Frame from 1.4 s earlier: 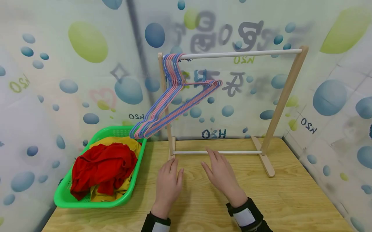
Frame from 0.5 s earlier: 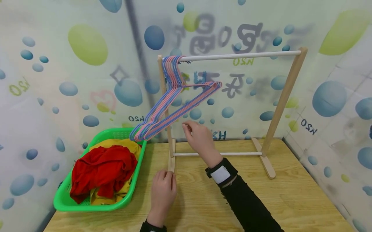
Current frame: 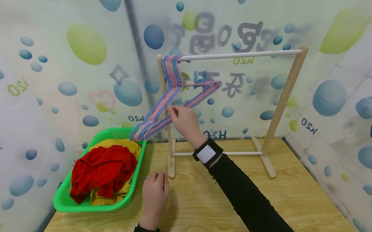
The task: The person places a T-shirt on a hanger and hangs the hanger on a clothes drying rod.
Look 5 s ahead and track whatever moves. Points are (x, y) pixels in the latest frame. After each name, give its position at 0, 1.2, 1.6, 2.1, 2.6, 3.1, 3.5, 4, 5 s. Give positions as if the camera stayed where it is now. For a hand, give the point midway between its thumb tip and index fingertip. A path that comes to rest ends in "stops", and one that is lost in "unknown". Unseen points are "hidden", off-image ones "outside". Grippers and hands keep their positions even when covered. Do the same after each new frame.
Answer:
pink clothes hanger: hidden (189, 103) (190, 103) (194, 98) (208, 116) (226, 127) (229, 132) (239, 142) (246, 149)
left hand: (170, 176) (168, 177) (169, 177) (167, 177) (169, 178) (169, 178) (167, 178) (158, 177) (149, 180)
right hand: (173, 111) (178, 103) (181, 99) (187, 100) (202, 119) (224, 132) (230, 136) (240, 144) (256, 158)

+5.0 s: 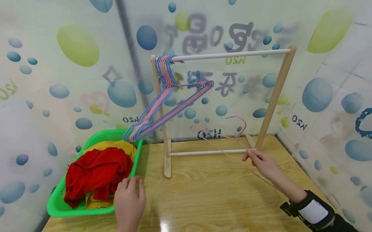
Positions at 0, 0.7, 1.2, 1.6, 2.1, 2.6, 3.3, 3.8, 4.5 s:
pink clothes hanger: (239, 147) (242, 160) (236, 173) (236, 173) (239, 175) (240, 176) (240, 177) (241, 176) (244, 176)
left hand: (145, 180) (139, 185) (126, 181) (99, 169) (94, 156) (98, 161) (98, 172) (103, 170) (97, 176)
right hand: (250, 155) (254, 165) (252, 174) (252, 175) (254, 176) (255, 178) (255, 180) (256, 178) (259, 180)

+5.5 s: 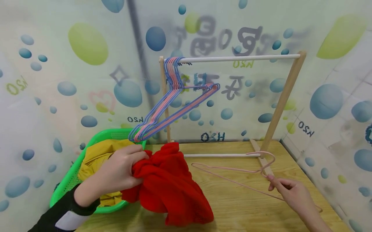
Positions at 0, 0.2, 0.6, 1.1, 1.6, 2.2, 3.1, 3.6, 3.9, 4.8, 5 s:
pink clothes hanger: (257, 178) (260, 177) (261, 177) (261, 179) (262, 179) stops
red T-shirt: (169, 184) (178, 184) (191, 184) (190, 189) (191, 189) (190, 190) (188, 187) (184, 182) (182, 183) stops
left hand: (154, 171) (165, 169) (183, 167) (183, 167) (182, 176) (182, 176) (183, 162) (178, 148) (179, 148) (185, 157) (187, 158)
right hand: (273, 182) (276, 182) (279, 182) (280, 184) (281, 185) (281, 186) (284, 187) stops

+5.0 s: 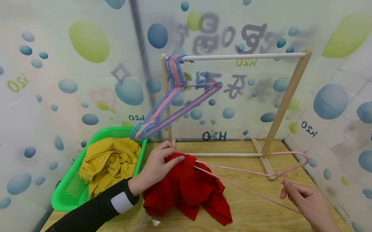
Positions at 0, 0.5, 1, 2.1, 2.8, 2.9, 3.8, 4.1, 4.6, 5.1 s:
pink clothes hanger: (266, 182) (265, 181) (262, 180) (253, 178) (244, 175) (243, 176) (233, 177) (231, 176) (227, 176) (223, 176)
red T-shirt: (184, 186) (185, 189) (185, 189) (189, 192) stops
left hand: (188, 158) (190, 163) (190, 165) (196, 177) (198, 178) (198, 178) (200, 179) stops
right hand: (288, 189) (284, 188) (281, 185) (272, 182) (263, 177) (261, 177) (250, 179) (248, 179) (243, 178) (239, 178)

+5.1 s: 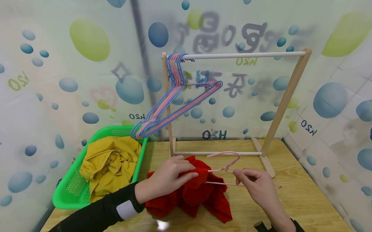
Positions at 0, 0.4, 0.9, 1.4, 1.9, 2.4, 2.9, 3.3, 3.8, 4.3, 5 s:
pink clothes hanger: (224, 174) (220, 174) (217, 174) (213, 174) (204, 161) (194, 154) (191, 149) (188, 147) (183, 144) (179, 143) (177, 141)
red T-shirt: (189, 191) (189, 190) (188, 190) (187, 190) (183, 187) (180, 183) (180, 182) (183, 180) (189, 176) stops
left hand: (202, 176) (203, 176) (204, 176) (203, 174) (196, 163) (187, 156) (183, 154) (181, 152) (176, 148) (174, 147) (171, 147)
right hand: (240, 176) (236, 176) (233, 176) (227, 176) (237, 174) (223, 189) (223, 175) (234, 163) (249, 153) (259, 153) (268, 158)

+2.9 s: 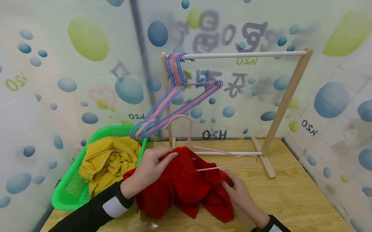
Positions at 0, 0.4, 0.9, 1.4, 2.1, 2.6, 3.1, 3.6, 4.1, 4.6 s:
pink clothes hanger: (191, 150) (188, 148) (183, 145) (179, 144) (177, 142) (179, 144) (183, 147) (187, 151) (189, 153) (192, 153)
red T-shirt: (180, 182) (183, 181) (189, 177) (190, 176) (191, 175) (193, 177) (194, 179) (194, 182) (193, 183) (192, 184)
left hand: (182, 154) (180, 152) (175, 149) (174, 148) (171, 148) (174, 151) (178, 156) (182, 157) (184, 158) (186, 159)
right hand: (223, 175) (234, 163) (249, 153) (260, 154) (269, 158) (267, 158) (263, 158) (258, 159) (253, 160) (247, 164)

